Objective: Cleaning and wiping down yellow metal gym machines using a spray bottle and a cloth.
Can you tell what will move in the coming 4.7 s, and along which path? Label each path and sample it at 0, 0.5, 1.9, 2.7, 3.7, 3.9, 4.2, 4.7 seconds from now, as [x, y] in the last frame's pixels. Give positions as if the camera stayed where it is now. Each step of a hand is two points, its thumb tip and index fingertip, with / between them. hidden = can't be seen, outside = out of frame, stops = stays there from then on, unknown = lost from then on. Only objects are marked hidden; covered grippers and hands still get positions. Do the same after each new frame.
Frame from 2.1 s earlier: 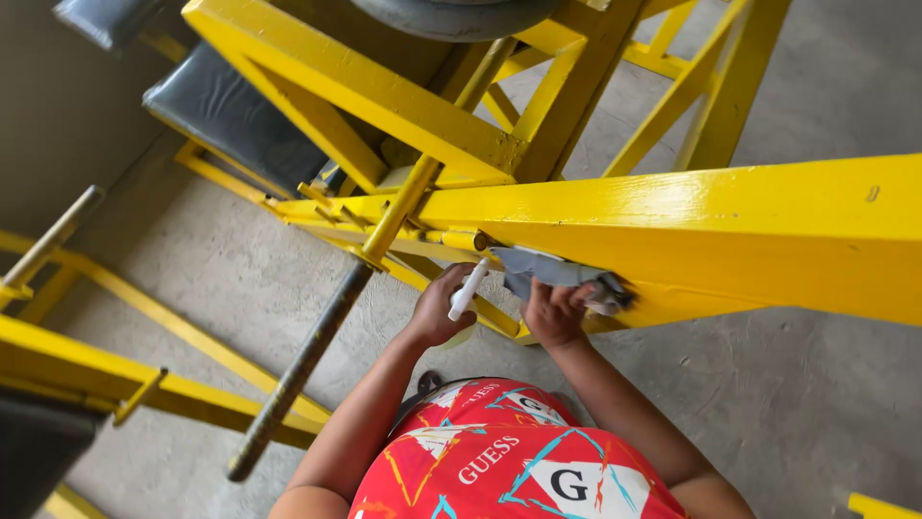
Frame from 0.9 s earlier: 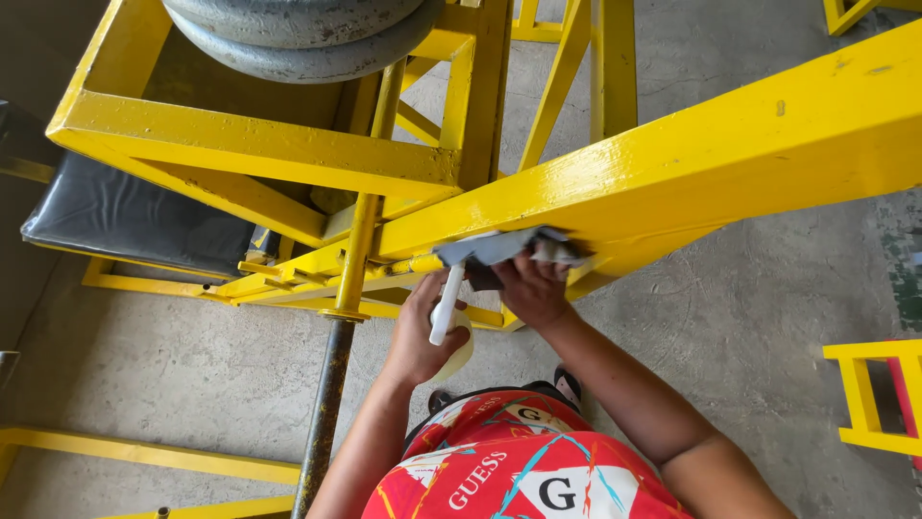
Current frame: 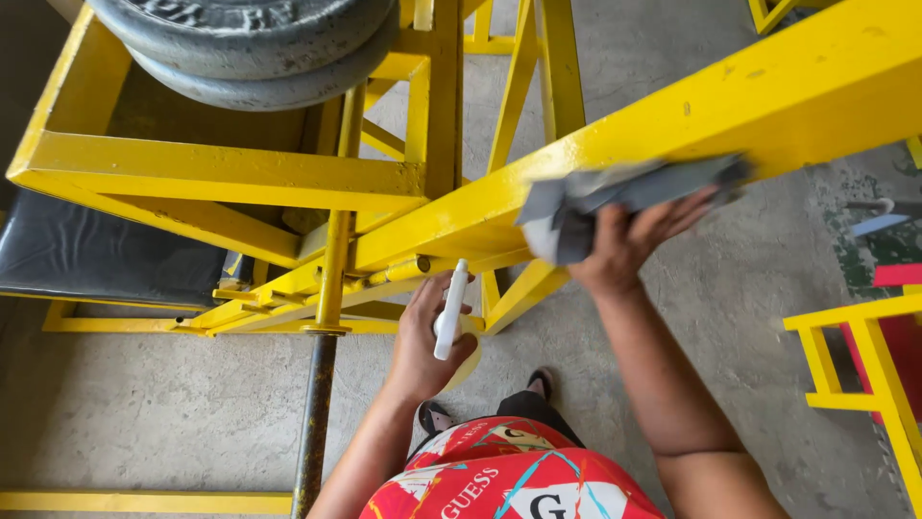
white spray bottle: [454, 332] [524, 325] [417, 319] [403, 304] [626, 293] [652, 286] [683, 283] [703, 290]
gray cleaning cloth: [619, 202] [567, 241] [464, 250] [451, 225] [876, 93] [866, 125] [856, 110] [753, 171]
left hand: [471, 342]/[458, 277] [540, 334]/[536, 272] [434, 324]/[405, 266] [423, 313]/[402, 248] [640, 313]/[649, 239] [671, 306]/[676, 229] [700, 300]/[699, 224] [726, 308]/[715, 238]
right hand: [568, 220]/[606, 189] [551, 261]/[549, 239] [450, 274]/[422, 257] [445, 257]/[425, 236] [775, 126]/outside [721, 173]/[915, 124] [759, 162]/[872, 126] [700, 200]/[736, 173]

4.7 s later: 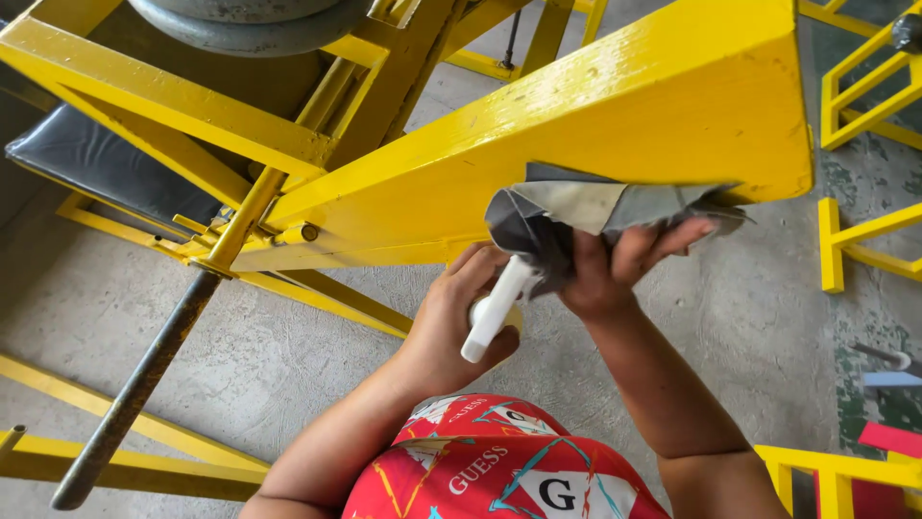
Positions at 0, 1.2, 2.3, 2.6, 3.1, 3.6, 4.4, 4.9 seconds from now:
white spray bottle: [494, 313] [227, 199] [145, 209] [165, 192] [144, 164] [101, 140] [116, 183] [109, 192]
gray cleaning cloth: [598, 216] [386, 172] [256, 220] [275, 136] [257, 126] [159, 80] [236, 218] [236, 235]
left hand: [515, 339]/[519, 263] [258, 203]/[240, 124] [168, 216]/[130, 152] [188, 201]/[146, 140] [170, 167]/[126, 110] [126, 150]/[91, 84] [136, 192]/[105, 137] [125, 199]/[100, 141]
right hand: [547, 233]/[578, 213] [359, 193]/[355, 160] [241, 236]/[236, 218] [274, 164]/[258, 112] [246, 157]/[244, 98] [142, 134]/[107, 76] [229, 237]/[213, 224] [248, 286]/[228, 236]

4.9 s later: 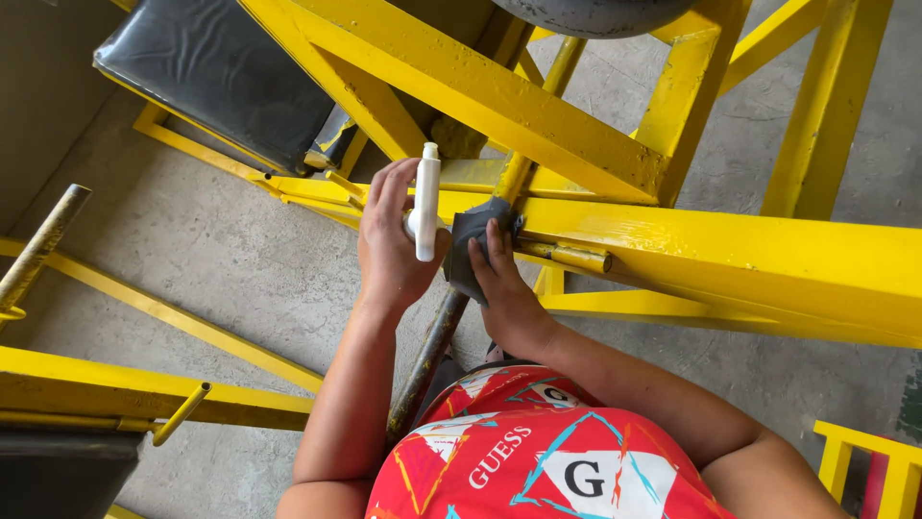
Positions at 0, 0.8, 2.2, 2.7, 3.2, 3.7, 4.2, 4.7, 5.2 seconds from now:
white spray bottle: [425, 221] [434, 235] outside outside outside outside outside [289, 503] [345, 435]
gray cleaning cloth: [478, 242] [497, 261] [415, 389] [387, 459] [396, 443] [351, 511] [401, 431] [385, 455] [436, 391]
left hand: [436, 227]/[422, 160] [445, 245]/[433, 180] [378, 518]/outside outside outside outside outside [307, 500]/[268, 457] [357, 436]/[348, 386]
right hand: [490, 300]/[473, 244] [487, 303]/[477, 270] [429, 413]/[402, 435] [415, 451]/[376, 475] [399, 455]/[367, 448] outside [403, 454]/[370, 436] [402, 472]/[381, 466] [435, 434]/[434, 397]

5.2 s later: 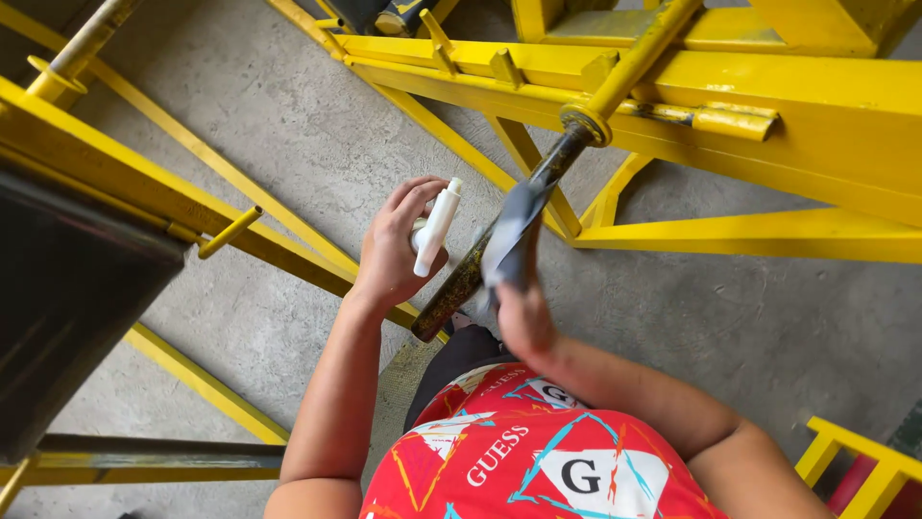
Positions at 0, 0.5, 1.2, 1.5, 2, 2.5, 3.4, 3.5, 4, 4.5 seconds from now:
white spray bottle: [431, 238] [476, 201] [541, 108] [548, 87] [565, 98] [562, 99] [625, 87] [638, 98] [650, 111] [642, 89]
gray cleaning cloth: [510, 242] [599, 190] [612, 23] [596, 84] [594, 138] [636, 120] [689, 100] [710, 104] [773, 33] [831, 27]
left hand: [440, 245]/[447, 185] [480, 209]/[501, 148] [545, 118]/[567, 45] [558, 103]/[568, 28] [569, 113]/[587, 43] [565, 107]/[591, 40] [630, 106]/[680, 14] [640, 120]/[693, 23] [667, 134]/[712, 32] [663, 105]/[697, 1]
right hand: [498, 285]/[507, 247] [597, 208]/[612, 177] [615, 43]/outside [588, 132]/[613, 43] [589, 176]/[600, 142] [614, 144]/[606, 136] [678, 120]/[678, 81] [715, 138]/[701, 91] [788, 55]/outside [811, 63]/[829, 42]

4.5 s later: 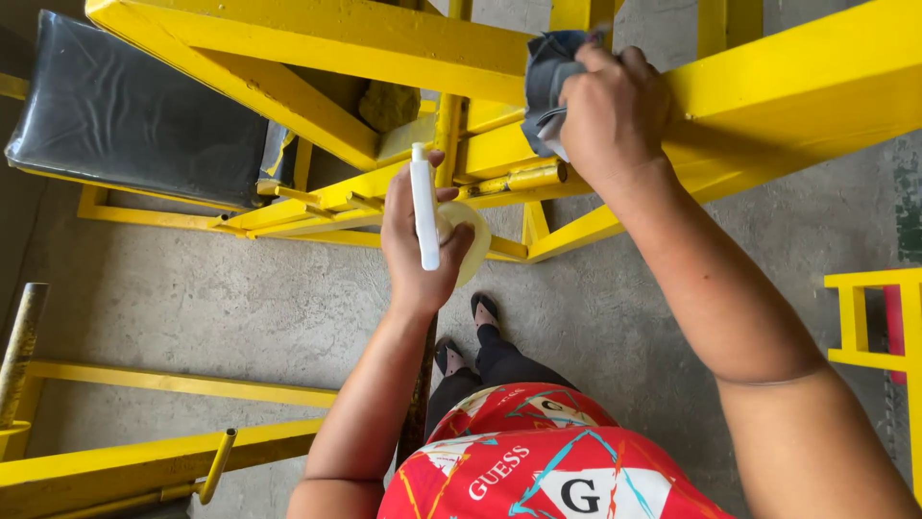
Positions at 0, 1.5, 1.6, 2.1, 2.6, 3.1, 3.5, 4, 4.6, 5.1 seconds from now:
white spray bottle: [441, 231] [408, 175] [400, 178] [322, 271] [317, 336] [354, 349] [363, 343] [357, 356] [383, 341] [402, 330]
gray cleaning cloth: [556, 89] [464, 72] [432, 63] [424, 189] [463, 284] [432, 336] [424, 287] [433, 323] [433, 331] [464, 340]
left hand: [467, 226]/[433, 159] [431, 173]/[382, 112] [422, 181]/[372, 121] [341, 272]/[286, 220] [334, 342]/[289, 291] [363, 350]/[338, 302] [374, 340]/[340, 296] [370, 355]/[327, 312] [397, 336]/[361, 294] [412, 332]/[391, 285]
right hand: [562, 118]/[562, 99] [484, 135]/[438, 94] [440, 130]/[407, 86] [437, 211]/[410, 203] [466, 277]/[449, 266] [441, 333]/[430, 336] [430, 282]/[413, 285] [431, 312]/[414, 328] [444, 364]/[428, 323] [467, 359]/[459, 323]

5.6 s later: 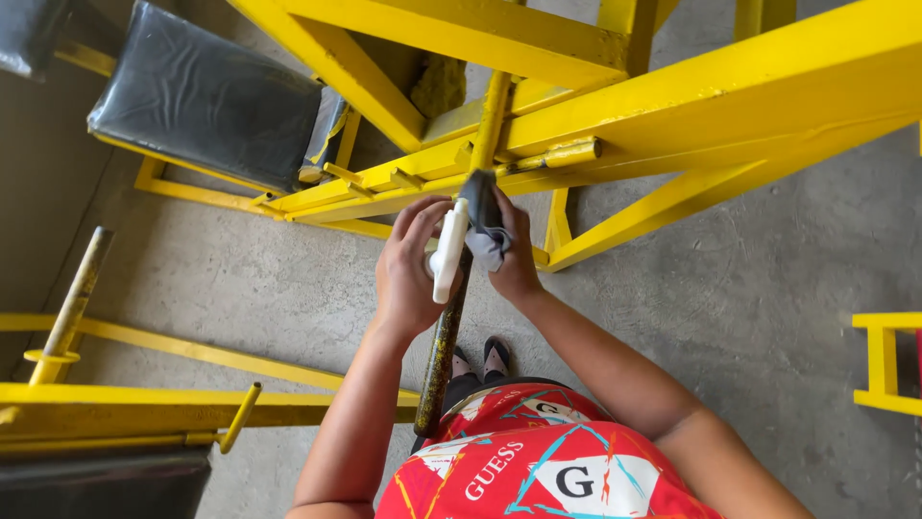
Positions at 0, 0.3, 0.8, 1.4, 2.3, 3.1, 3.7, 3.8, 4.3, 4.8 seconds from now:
white spray bottle: [447, 261] [489, 261] [625, 294] [716, 245] [744, 219] [720, 158] [776, 161] [786, 154] [803, 161] [838, 146]
gray cleaning cloth: [484, 221] [546, 242] [698, 223] [888, 156] [832, 108] [745, 147] [871, 105] [788, 137] outside outside
left hand: [459, 260]/[449, 203] [514, 270]/[503, 195] [625, 322]/[639, 267] [726, 264]/[749, 194] [762, 236]/[768, 165] [730, 185]/[756, 102] [798, 188]/[843, 116] [796, 180]/[858, 109] [809, 198]/[901, 135] [856, 181]/outside
right hand: [471, 235]/[491, 191] [545, 239]/[537, 212] [756, 235]/[704, 178] [914, 117]/[864, 115] [749, 138]/[817, 93] [661, 169]/[701, 133] [779, 131]/[891, 84] [702, 171]/[750, 130] [866, 38]/outside outside

